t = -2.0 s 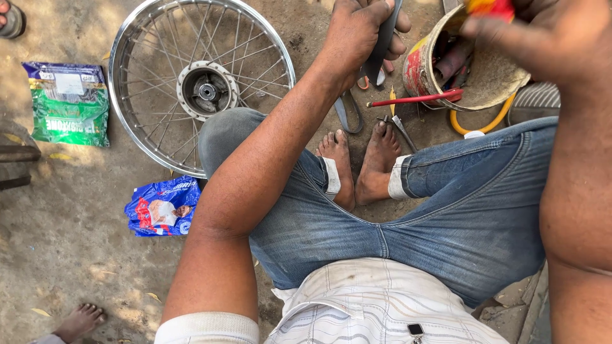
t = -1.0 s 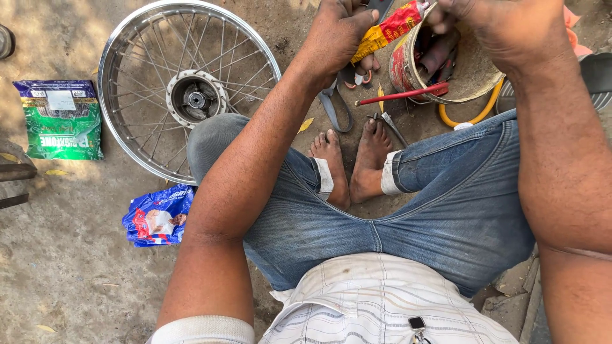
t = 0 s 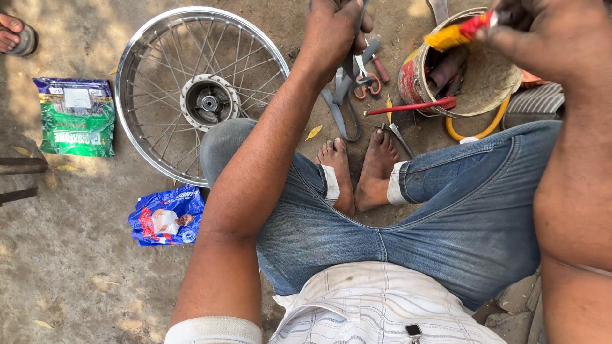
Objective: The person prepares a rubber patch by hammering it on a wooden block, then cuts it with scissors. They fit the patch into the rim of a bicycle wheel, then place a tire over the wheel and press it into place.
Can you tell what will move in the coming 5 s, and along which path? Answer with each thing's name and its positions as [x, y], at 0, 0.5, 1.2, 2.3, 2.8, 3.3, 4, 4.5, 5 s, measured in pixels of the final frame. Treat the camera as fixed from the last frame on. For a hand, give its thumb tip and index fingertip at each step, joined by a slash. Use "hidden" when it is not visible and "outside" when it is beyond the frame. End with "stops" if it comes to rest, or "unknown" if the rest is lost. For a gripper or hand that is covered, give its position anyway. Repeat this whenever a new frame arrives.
red and yellow glue tube: [460, 32] hidden hidden hidden hidden [453, 90] stops
black rubber strip: [358, 29] [369, 38] [368, 28] [376, 15] [376, 8] [382, 16] [390, 17] [397, 33] [399, 41]
left hand: [361, 2]/[367, 11] [372, 21]/[383, 18] [371, 16]/outside [369, 13]/outside [369, 1]/outside [370, 11]/outside [378, 19]/outside [387, 34]/outside [384, 41]/outside
right hand: [464, 47]/[472, 24] [402, 81]/[407, 58] [403, 75]/[419, 54] [415, 62]/[435, 33] [411, 47]/[429, 22] outside [427, 18]/outside [437, 30]/outside [462, 19]/[473, 4]

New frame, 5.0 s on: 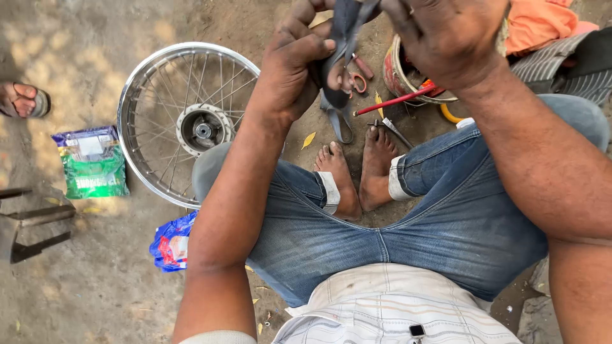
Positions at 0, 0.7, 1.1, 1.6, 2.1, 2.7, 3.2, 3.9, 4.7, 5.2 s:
black rubber strip: [342, 43] [326, 44] [338, 32] [350, 20] [387, 19] [415, 51] [408, 50] [314, 19] [328, 25] [361, 1]
left hand: [325, 46]/[336, 0] [321, 26]/[339, 22] [321, 39]/outside [334, 51]/outside [356, 60]/outside [370, 90]/[385, 35] [364, 90]/[367, 19] [305, 35]/outside [319, 39]/outside [343, 42]/outside
right hand: [402, 9]/outside [368, 25]/[353, 7] [385, 0]/outside outside outside outside outside [460, 305]/[461, 292] [461, 251]/[494, 252] outside

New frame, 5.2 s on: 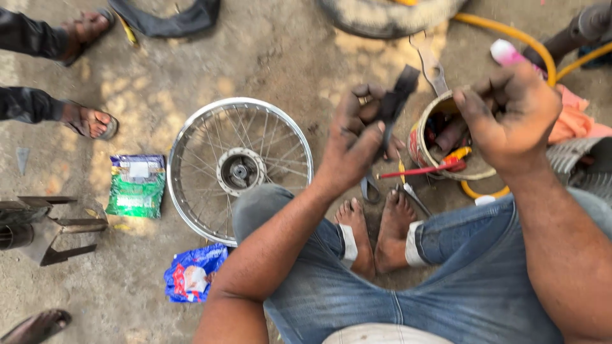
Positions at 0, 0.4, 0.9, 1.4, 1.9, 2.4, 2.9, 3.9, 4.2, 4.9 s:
black rubber strip: [394, 103] [393, 107] [401, 115] [406, 126] [411, 131] [388, 106] [388, 129] [400, 123] stops
left hand: [377, 130]/[377, 91] [376, 135]/[378, 97] [383, 146]/[381, 109] [383, 149]/[383, 116] [387, 153]/[390, 118] [377, 118]/[375, 103] [368, 111]/[370, 98] [388, 142]/[396, 112] [390, 141]/[398, 111] [388, 139]/[397, 104]
right hand: [462, 99]/[484, 81] [443, 108]/[452, 108] [441, 105]/[450, 105] [430, 115]/[440, 103] [428, 119]/[437, 103] [412, 119]/[409, 115] [431, 103]/[434, 104] [406, 120]/[408, 97] [405, 121]/[409, 96] [404, 128]/[409, 99]

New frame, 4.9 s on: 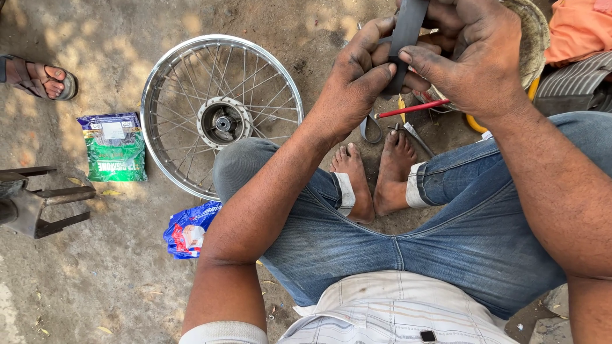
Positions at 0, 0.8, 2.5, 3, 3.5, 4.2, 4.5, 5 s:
black rubber strip: [404, 40] [377, 72] [366, 62] [353, 61] [342, 36] [357, 46] [357, 57] [336, 14]
long wooden block: hidden hidden hidden hidden [381, 15] [336, 32] [339, 37] outside
metal tool with reddish handle: hidden hidden [382, 68] [382, 68] [382, 68] [382, 68] [382, 68] [392, 51]
left hand: [389, 68]/[401, 19] [385, 47]/[394, 47] [360, 42]/[358, 47] [347, 40]/[352, 42] [328, 16]/[341, 6] [370, 48]/[350, 26] [362, 43]/[349, 30] [357, 31]/outside

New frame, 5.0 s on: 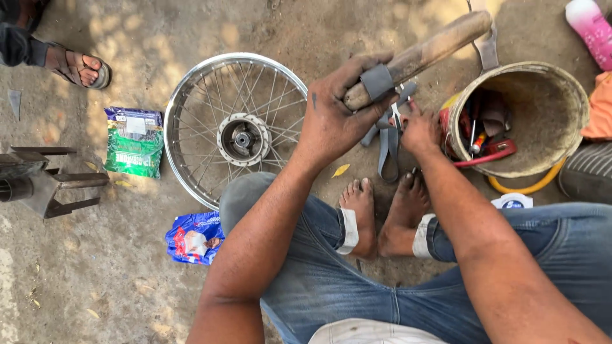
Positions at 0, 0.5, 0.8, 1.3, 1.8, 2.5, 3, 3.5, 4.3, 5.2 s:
black rubber strip: [377, 81] [379, 62] [353, 59] [372, 64] [371, 62] [379, 66] [378, 71] [379, 74] [379, 80] [379, 85]
long wooden block: [421, 57] [415, 40] [383, 34] [407, 44] [400, 46] [412, 48] [415, 53] [415, 56] [418, 59] [417, 61]
metal tool with reddish handle: [424, 109] [438, 94] [545, 98] [387, 128] [404, 123] [445, 134] [397, 132] [405, 136] [420, 154] [407, 140]
left hand: [395, 101]/[388, 58] [393, 82]/[382, 44] [368, 71]/[354, 36] [388, 81]/[377, 48] [385, 77]/[376, 49] [389, 84]/[382, 58] [395, 89]/[386, 55] [391, 87]/[388, 52] [385, 91]/[385, 54] [378, 75]/[387, 47]
right hand: [389, 120]/[412, 94] [418, 98]/[437, 87] [504, 138]/[514, 113] [408, 151]/[418, 145] [418, 145]/[425, 156] [432, 161]/[440, 158] [402, 161]/[421, 158] [416, 158]/[428, 159] [412, 162]/[430, 162] [414, 162]/[428, 164]

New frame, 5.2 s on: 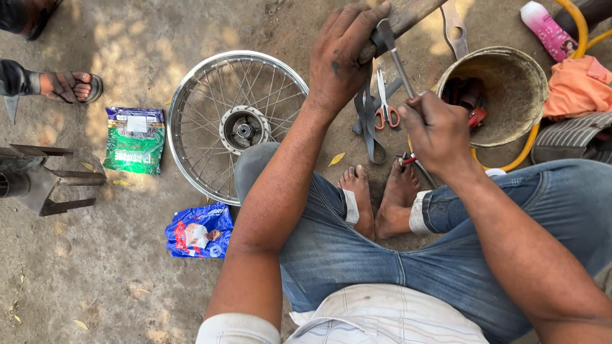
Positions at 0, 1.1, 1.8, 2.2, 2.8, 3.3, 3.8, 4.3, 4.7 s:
long wooden block: [409, 16] [411, 23] [409, 23] [412, 22] [412, 27] [414, 31] [417, 27] stops
metal tool with reddish handle: [405, 80] [401, 84] [435, 91] [417, 95] [405, 85] [426, 99] [472, 119] [451, 97] [416, 109]
left hand: [377, 35]/[386, 1] [379, 43]/[379, 18] [376, 48]/[378, 23] [376, 45]/[376, 21] [377, 47]/[380, 26] [377, 51]/[378, 31] [378, 48]/[379, 30] [380, 53]/[381, 30] [396, 56]/[376, 41]
right hand: [410, 109]/[421, 112] [409, 109]/[423, 114] [411, 116]/[423, 117] [406, 113]/[421, 118] [409, 110]/[422, 112] [409, 116]/[422, 118] [422, 118]/[434, 128] [419, 123]/[426, 120] [407, 118]/[421, 119]

